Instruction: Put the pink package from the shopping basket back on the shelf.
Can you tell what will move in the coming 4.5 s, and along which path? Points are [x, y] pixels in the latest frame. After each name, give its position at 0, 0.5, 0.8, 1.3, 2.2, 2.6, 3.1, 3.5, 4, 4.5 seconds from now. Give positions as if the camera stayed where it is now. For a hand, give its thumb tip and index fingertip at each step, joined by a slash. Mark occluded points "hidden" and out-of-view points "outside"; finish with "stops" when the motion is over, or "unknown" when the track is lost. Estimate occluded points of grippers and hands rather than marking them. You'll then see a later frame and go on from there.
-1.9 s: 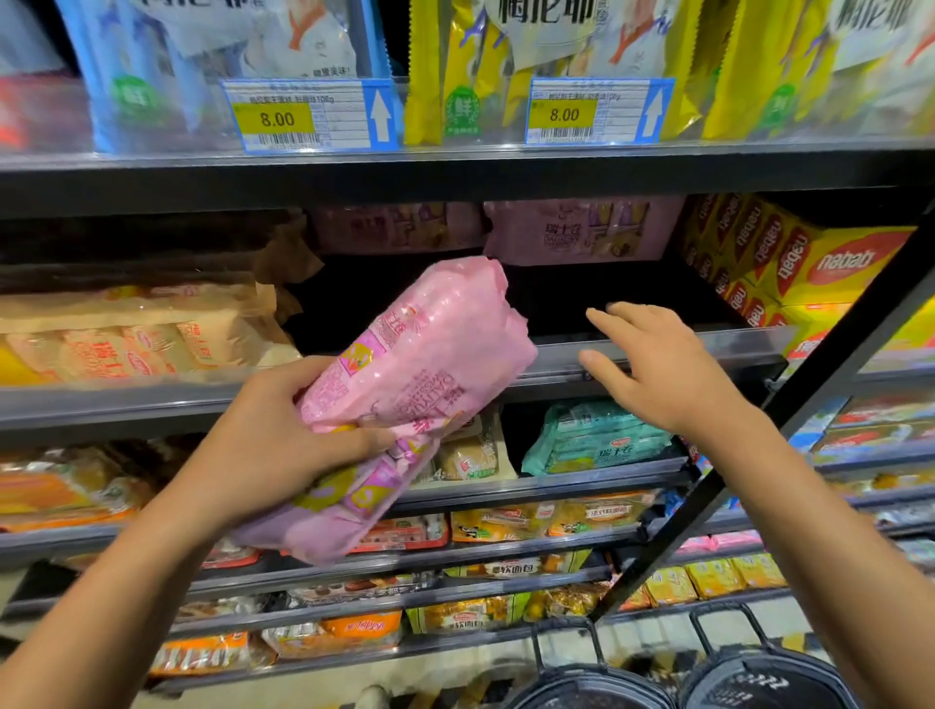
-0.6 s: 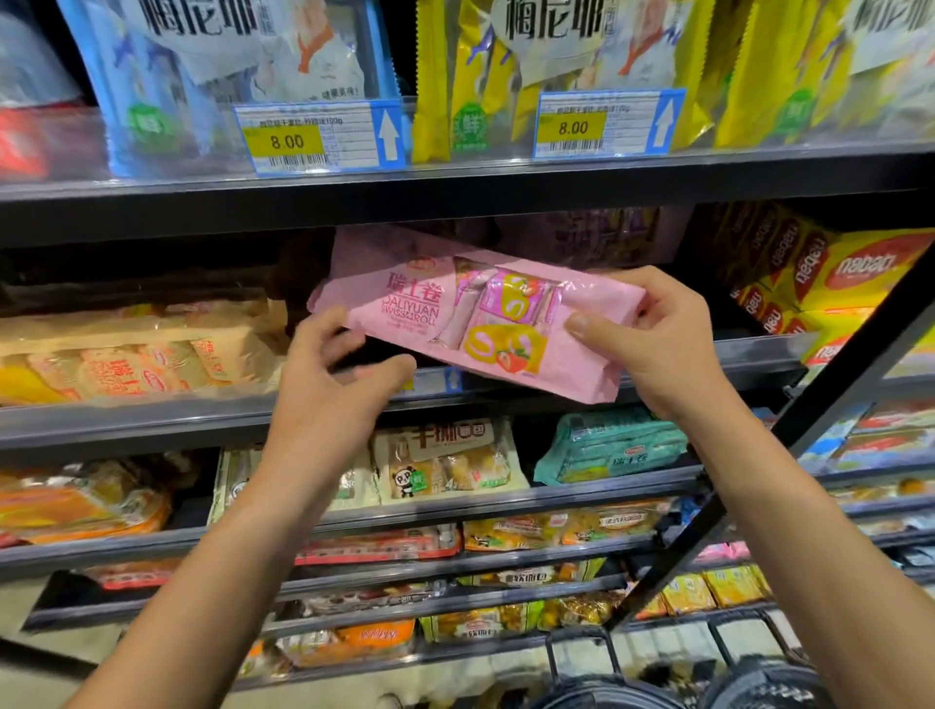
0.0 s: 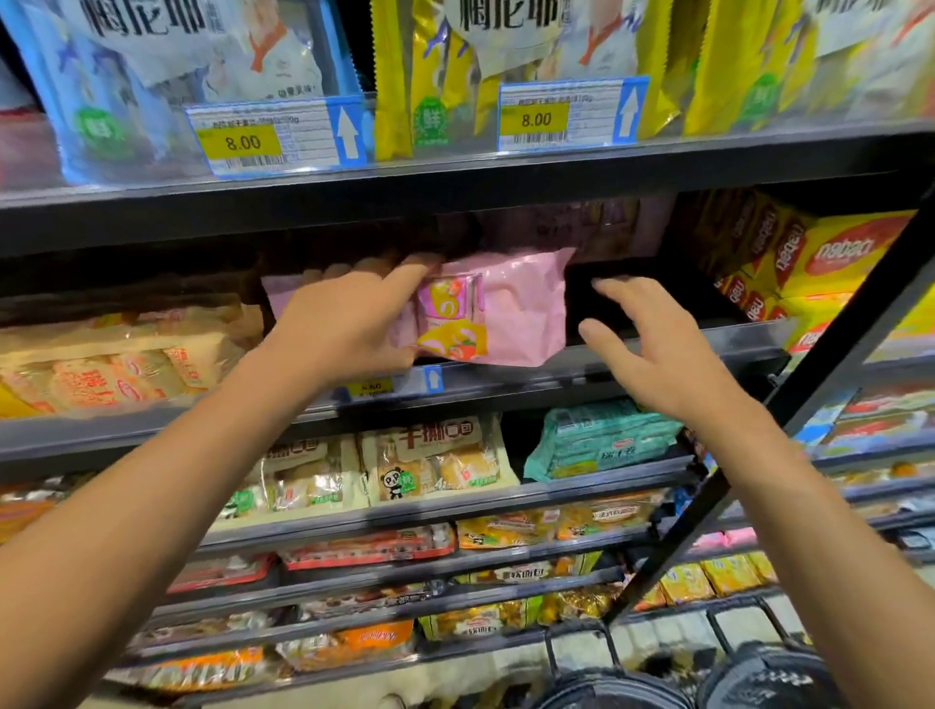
pink Swiss roll package: [427, 310] [403, 305] [399, 296] [391, 261] [395, 253] [384, 245] stops
left hand: [426, 343]/[428, 252] [418, 346]/[409, 305] [451, 314]/[443, 260] [434, 276]/[448, 239] [501, 306]/[484, 274] [481, 299]/[463, 259] [437, 297]/[431, 265] [432, 312]/[413, 283] [428, 360]/[411, 329] [461, 496]/[457, 436]
right hand: [585, 326]/[594, 287] [576, 369]/[580, 329] [572, 370]/[580, 328] [576, 369]/[580, 324] [578, 366]/[582, 321] [579, 365]/[581, 320] [577, 366]/[579, 320] [570, 370]/[591, 318] [565, 377]/[594, 333] [530, 533]/[580, 487]

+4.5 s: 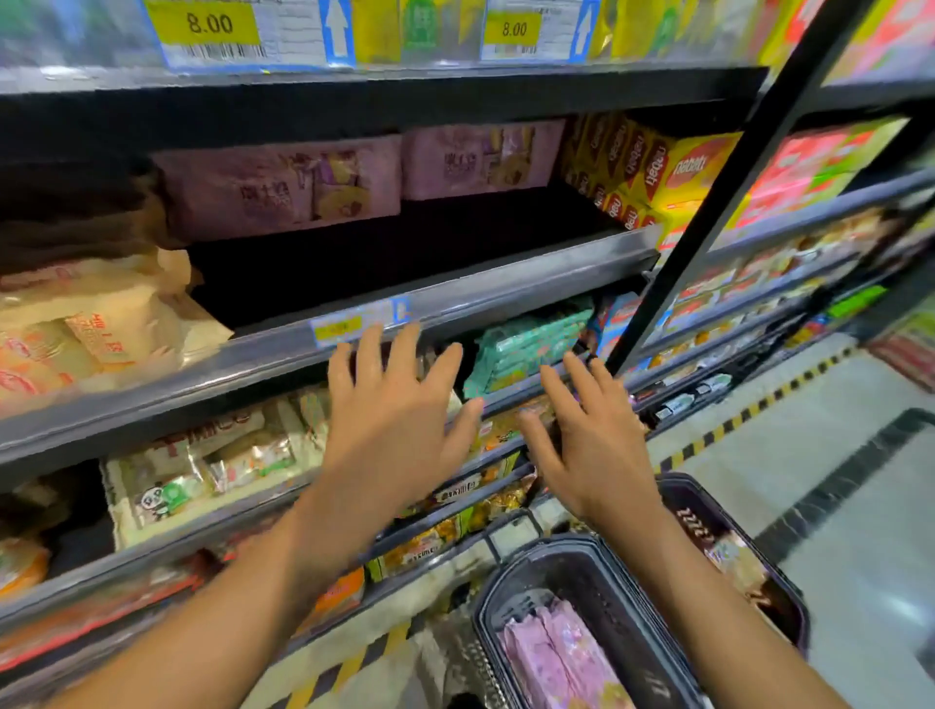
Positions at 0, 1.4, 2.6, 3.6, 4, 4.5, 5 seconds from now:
pink Swiss roll package: [581, 655] [581, 655] [576, 644] [586, 665] outside outside [694, 566]
pink Swiss roll package: [535, 665] [535, 665] [544, 677] [546, 671] [582, 637] [648, 623] [560, 567]
left hand: [472, 397]/[442, 352] [602, 694]/[588, 660] [536, 707]/[557, 662] [537, 670]/[546, 654] [582, 652]/[571, 631] [668, 649]/[643, 618] [585, 609]/[544, 560]
right hand: [525, 416]/[547, 374] outside [587, 695]/[614, 677] [587, 697]/[611, 695] outside outside [694, 645]/[693, 615]

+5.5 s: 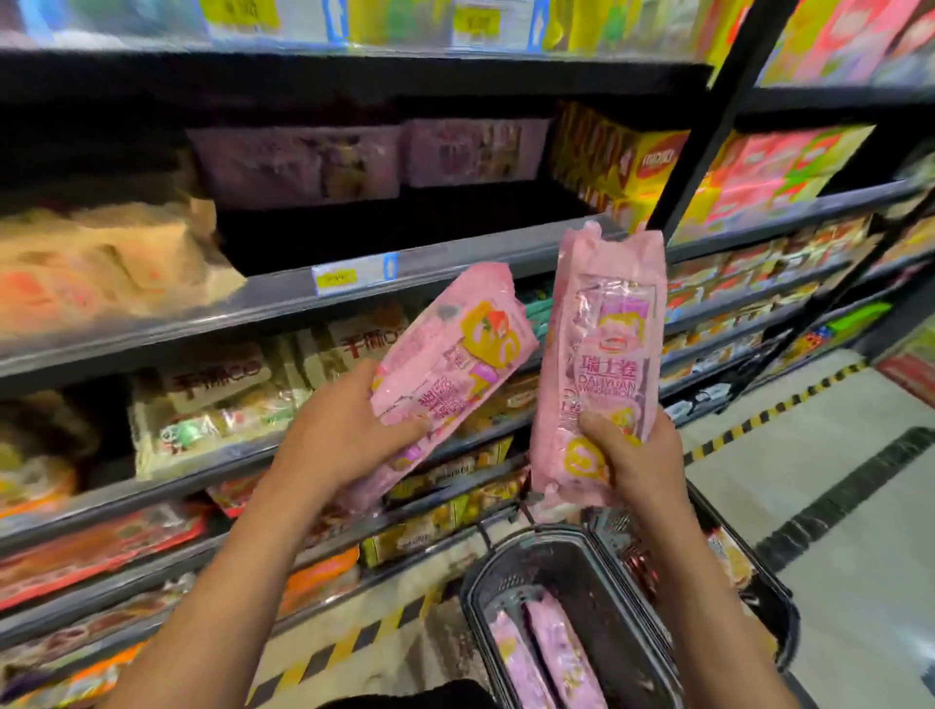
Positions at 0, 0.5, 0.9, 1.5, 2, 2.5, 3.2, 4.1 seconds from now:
pink Swiss roll package: [602, 365] [568, 242] [515, 178] [500, 181] [504, 179] [483, 163] [495, 167] [507, 166]
pink Swiss roll package: [435, 383] [377, 310] [368, 324] [368, 341] [368, 343] [366, 347] [366, 348] [385, 302]
left hand: [433, 425]/[393, 380] [374, 347]/[345, 293] [368, 357]/[335, 326] [367, 369]/[333, 327] [359, 375]/[336, 326] [352, 393]/[337, 331] [350, 396]/[333, 336] [370, 326]/[332, 278]
right hand: [581, 421]/[595, 405] [565, 310]/[592, 280] [557, 220]/[578, 164] [536, 188]/[537, 151] [506, 198]/[532, 204] [489, 205]/[479, 159] [458, 204]/[450, 185] [501, 189]/[515, 200]

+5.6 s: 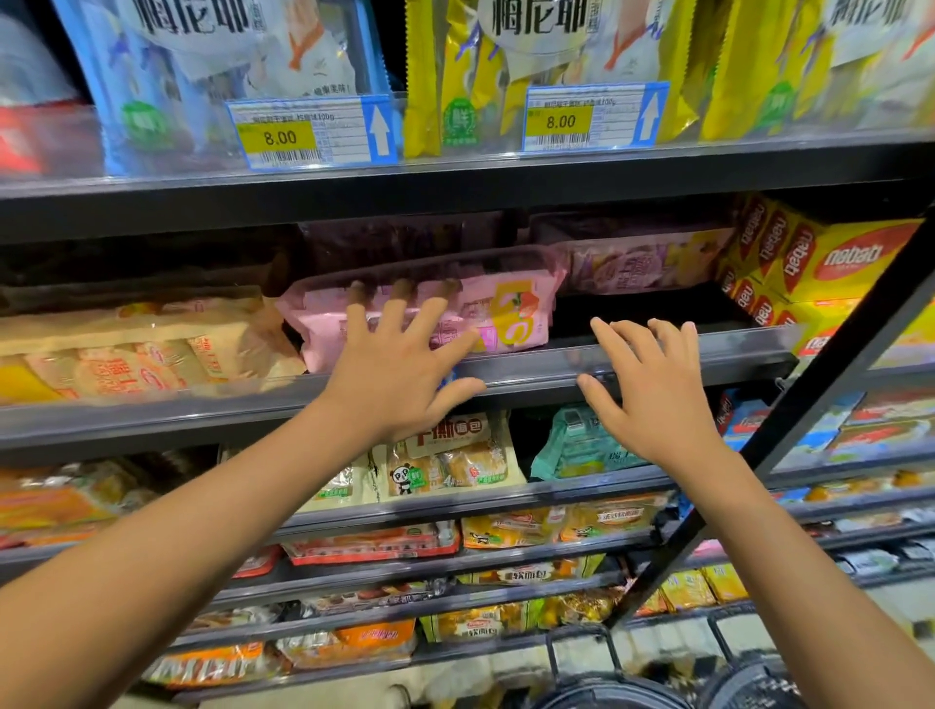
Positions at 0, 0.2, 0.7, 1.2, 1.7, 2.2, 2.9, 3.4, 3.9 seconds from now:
pink Swiss roll package: [631, 256] [631, 256] [631, 256] [631, 256] [631, 256] [631, 256] [615, 252] stops
pink Swiss roll package: [424, 311] [410, 304] [409, 307] [409, 294] [395, 280] [392, 280] [395, 274] stops
left hand: [475, 379]/[457, 339] [469, 370]/[450, 321] [443, 400]/[427, 360] [478, 357]/[464, 321] [502, 332]/[504, 331] [428, 330]/[389, 356] [465, 326]/[412, 362] [448, 320]/[414, 339] [457, 317]/[415, 345]
right hand: [590, 372]/[602, 325] [589, 373]/[602, 327] [588, 374]/[601, 326] [588, 374]/[601, 327] [587, 374]/[600, 327] [579, 368]/[596, 329] [585, 282]/[585, 225] [625, 247]/[628, 220] [599, 277]/[602, 232]

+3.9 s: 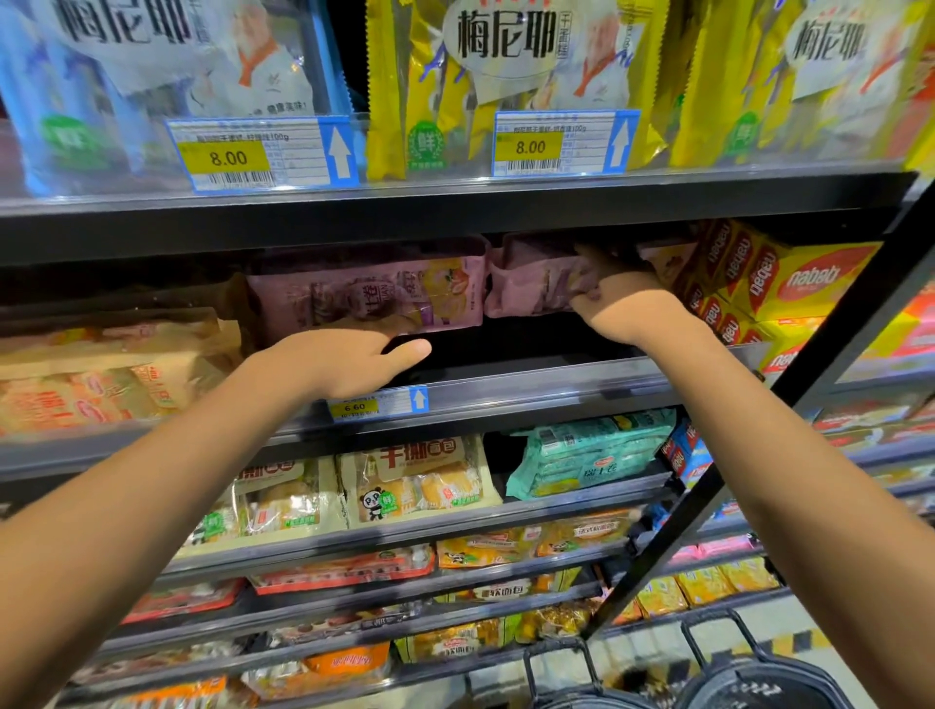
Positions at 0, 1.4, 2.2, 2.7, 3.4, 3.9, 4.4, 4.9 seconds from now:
pink Swiss roll package: [584, 275] [457, 328] stops
left hand: [429, 340]/[385, 367] [468, 594]/[492, 518] outside outside outside outside outside outside
right hand: [573, 295]/[574, 249] [539, 579]/[588, 526] outside outside outside outside outside outside

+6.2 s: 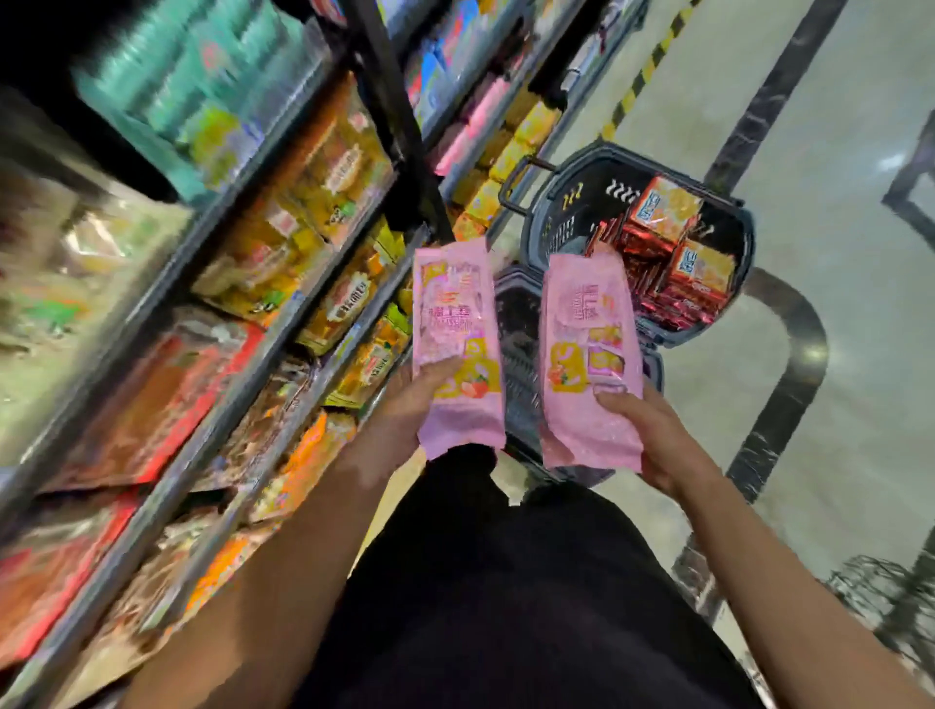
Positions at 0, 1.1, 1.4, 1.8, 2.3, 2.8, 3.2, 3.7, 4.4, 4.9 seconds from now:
pink Swiss roll package: [590, 358] outside outside outside outside outside outside outside outside outside
pink Swiss roll package: [457, 348] outside outside outside outside outside outside hidden outside outside
left hand: [462, 367]/[469, 364] outside outside outside outside outside outside unknown
right hand: [590, 402]/[592, 371] [184, 105]/outside outside outside outside outside outside outside outside outside

